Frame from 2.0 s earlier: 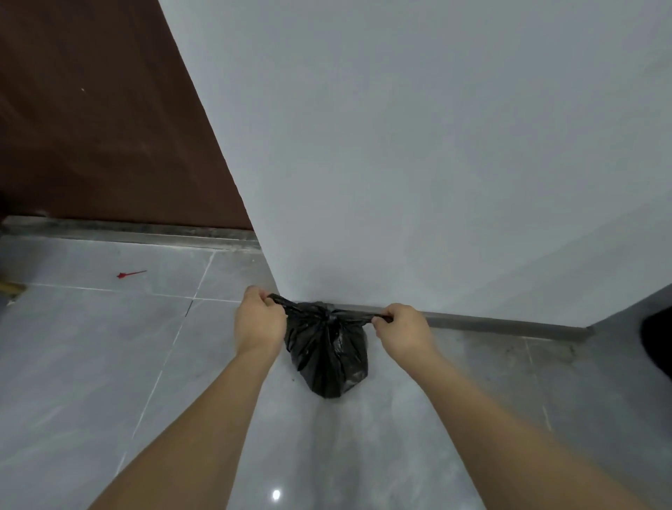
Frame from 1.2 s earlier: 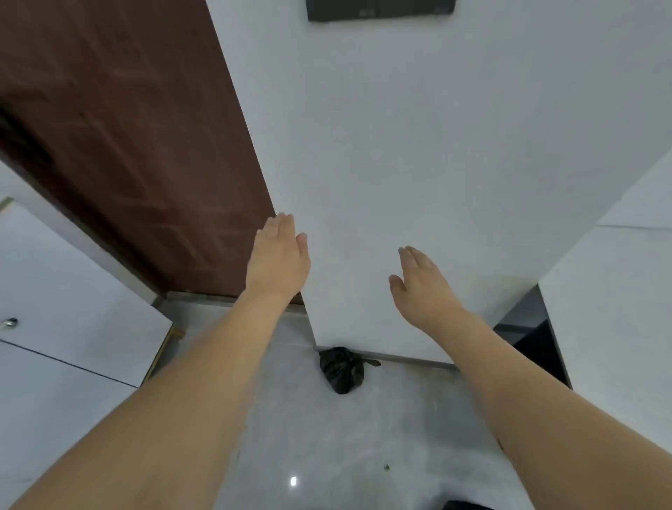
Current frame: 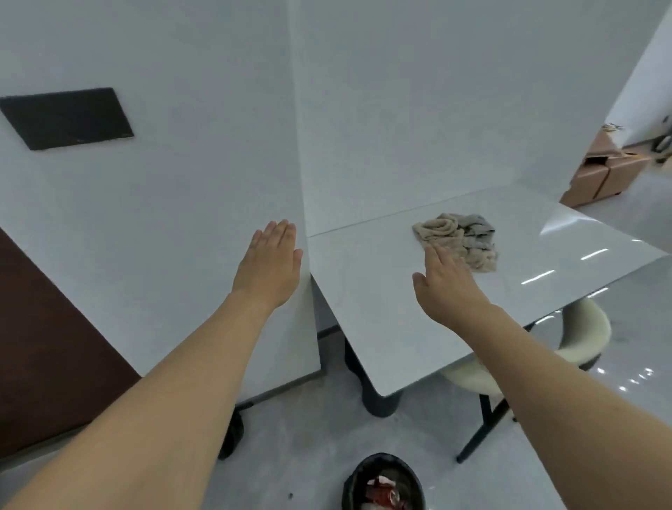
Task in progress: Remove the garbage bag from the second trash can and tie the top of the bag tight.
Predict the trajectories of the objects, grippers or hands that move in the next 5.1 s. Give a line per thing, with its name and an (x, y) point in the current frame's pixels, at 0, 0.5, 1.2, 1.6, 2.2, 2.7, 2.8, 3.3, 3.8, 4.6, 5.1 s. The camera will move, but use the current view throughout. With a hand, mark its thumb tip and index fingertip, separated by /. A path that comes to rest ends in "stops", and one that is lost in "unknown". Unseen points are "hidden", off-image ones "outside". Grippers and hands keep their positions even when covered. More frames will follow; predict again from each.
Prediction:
black garbage bag with red cans: (383, 485) (383, 485) (383, 485) (383, 485) (388, 509) (390, 508) (392, 509) (396, 508) (402, 494) outside outside
left hand: (296, 248)/(288, 222) (479, 306)/(474, 279) (446, 440)/(441, 416) (391, 468)/(385, 448) (356, 495)/(350, 506) (358, 493)/(357, 505) (359, 486)/(355, 494) (363, 476)/(364, 475) (373, 454)/(378, 461) (478, 496)/(474, 492) (455, 483)/(447, 487)
right hand: (420, 273)/(430, 249) (578, 364)/(585, 354) (484, 455)/(483, 447) (427, 482)/(429, 474) (422, 502)/outside (424, 503)/outside (423, 498)/(430, 509) (417, 478)/(428, 487) (428, 466)/(439, 475) (498, 497)/(498, 507) outside

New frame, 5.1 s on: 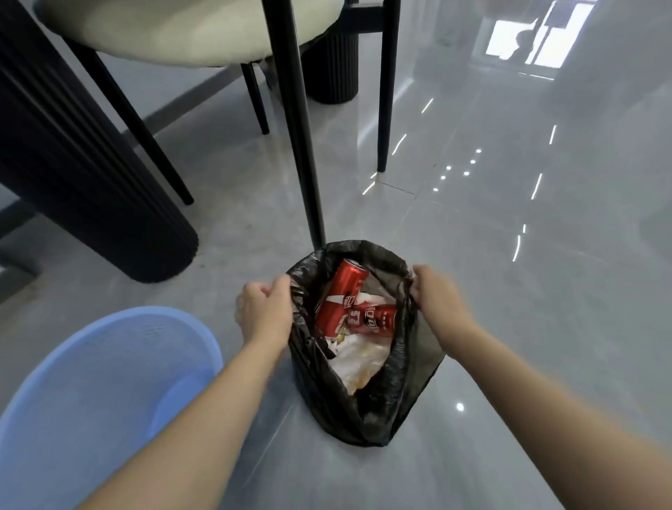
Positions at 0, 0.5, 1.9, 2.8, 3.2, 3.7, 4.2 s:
black garbage bag with red cans: (360, 343) (358, 355) (348, 316) (367, 389) (377, 403) (350, 304) (350, 365)
left hand: (284, 278)/(279, 296) (314, 327)/(323, 337) (297, 249)/(300, 221) (313, 430)/(284, 429) (316, 440)/(318, 454) (295, 306)/(306, 289) (337, 443)/(330, 448)
right hand: (413, 269)/(412, 298) (407, 324)/(403, 346) (423, 198)/(426, 209) (420, 361)/(436, 349) (442, 421)/(467, 442) (394, 273)/(405, 274) (408, 387)/(429, 414)

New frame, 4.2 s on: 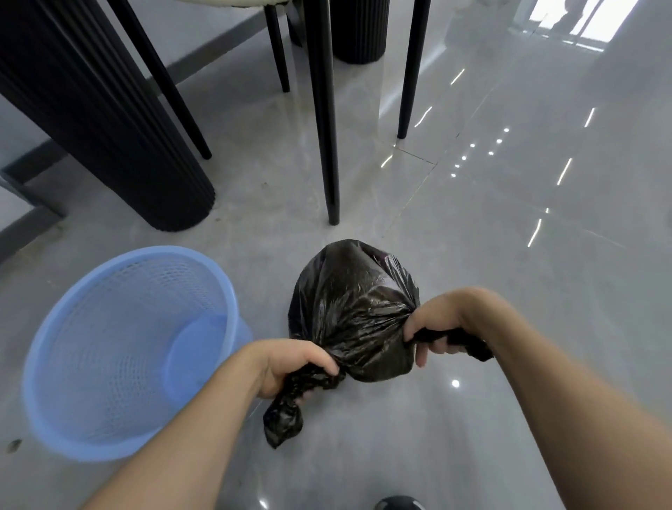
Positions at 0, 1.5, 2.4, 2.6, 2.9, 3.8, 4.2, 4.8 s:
black garbage bag with red cans: (355, 312) (382, 276) (384, 252) (383, 274) (373, 258) (387, 247) (371, 275) (393, 274)
left hand: (337, 379)/(331, 384) (342, 294)/(340, 277) (349, 271)/(328, 250) (352, 333)/(333, 302) (309, 274)/(313, 277) (349, 265)/(343, 272) (327, 274)/(318, 284) (307, 287)/(299, 307)
right hand: (408, 340)/(425, 365) (429, 211)/(425, 205) (444, 190)/(448, 175) (419, 205)/(412, 188) (424, 201)/(426, 184) (407, 197)/(419, 155) (359, 259)/(342, 235) (463, 209)/(491, 239)

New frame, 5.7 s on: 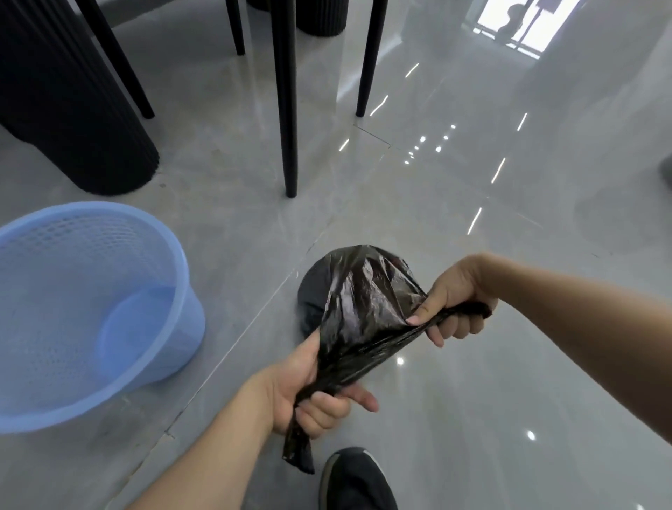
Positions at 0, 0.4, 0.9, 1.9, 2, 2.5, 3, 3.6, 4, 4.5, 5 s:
black garbage bag with red cans: (360, 310) (367, 363) (339, 293) (335, 270) (333, 271) (311, 268) (320, 240) (325, 275) (329, 279) (325, 268) (324, 264)
left hand: (344, 326)/(375, 408) (335, 340)/(331, 358) (305, 283)/(298, 292) (297, 246)/(281, 249) (284, 229)/(269, 236) (292, 190)/(299, 196) (288, 188)/(296, 201) (314, 260)/(300, 258) (285, 260)/(292, 254) (290, 259)/(281, 253) (288, 248)/(287, 245)

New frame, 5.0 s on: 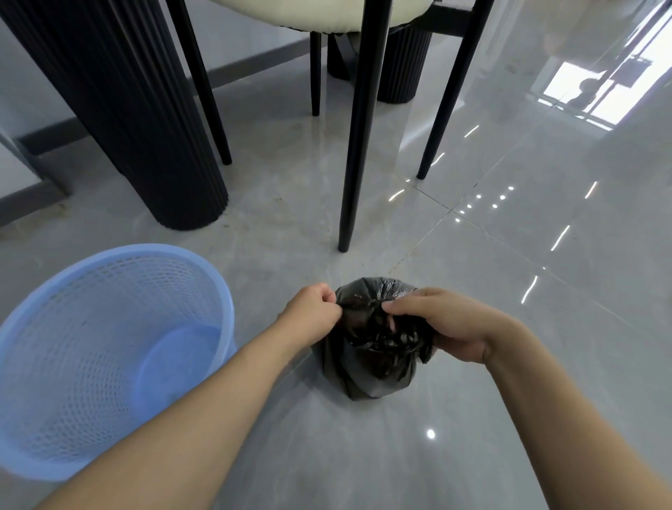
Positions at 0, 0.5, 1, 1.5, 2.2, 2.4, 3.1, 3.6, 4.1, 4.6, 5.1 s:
black garbage bag with red cans: (371, 340) (375, 341) (368, 339) (386, 329) (378, 344) (381, 343) (356, 341) (361, 334) (367, 367) (376, 379) (366, 359)
left hand: (334, 314)/(334, 310) (373, 342)/(363, 310) (323, 300)/(348, 301) (374, 287)/(338, 318) (320, 347)/(303, 378) (319, 342)/(308, 367) (348, 278)/(349, 284) (337, 271)/(346, 284) (355, 270)/(358, 288) (350, 348)/(353, 334) (330, 318)/(338, 309)
right hand: (380, 309)/(389, 330) (401, 319)/(378, 313) (418, 311)/(405, 306) (419, 278)/(428, 298) (401, 289)/(440, 307) (397, 296)/(448, 315) (351, 327)/(364, 345) (382, 305)/(394, 317) (383, 301)/(376, 290) (375, 342)/(397, 346) (376, 331)/(378, 320)

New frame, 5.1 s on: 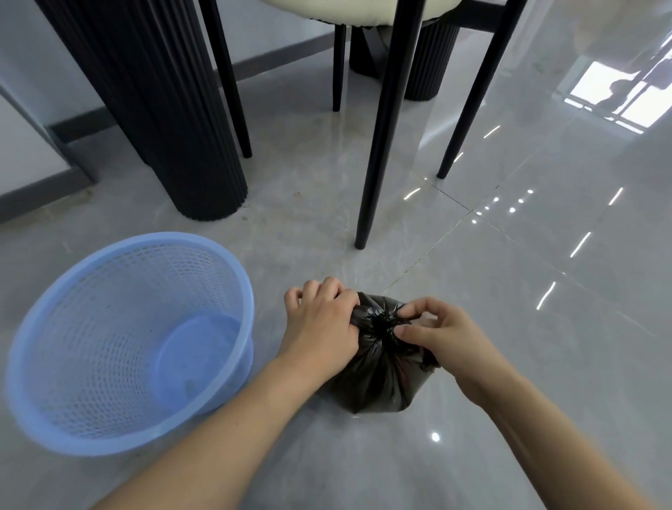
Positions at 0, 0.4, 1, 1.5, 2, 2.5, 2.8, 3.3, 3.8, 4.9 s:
black garbage bag with red cans: (382, 358) (378, 363) (378, 360) (383, 367) (387, 372) (390, 371) (380, 365) (375, 367) (376, 362) (370, 308)
left hand: (348, 315)/(355, 306) (352, 311)/(356, 303) (346, 310)/(358, 297) (352, 325)/(363, 300) (396, 327)/(388, 328) (389, 314)/(380, 322) (378, 310)/(375, 311) (366, 332)/(377, 332) (345, 345)/(348, 359) (334, 229)/(356, 228)
right hand: (394, 329)/(396, 319) (403, 338)/(385, 303) (418, 330)/(394, 299) (412, 290)/(425, 330) (428, 315)/(404, 305) (438, 323)/(412, 296) (431, 312)/(405, 288) (428, 311)/(402, 287) (443, 313)/(417, 288) (412, 238)/(397, 236)

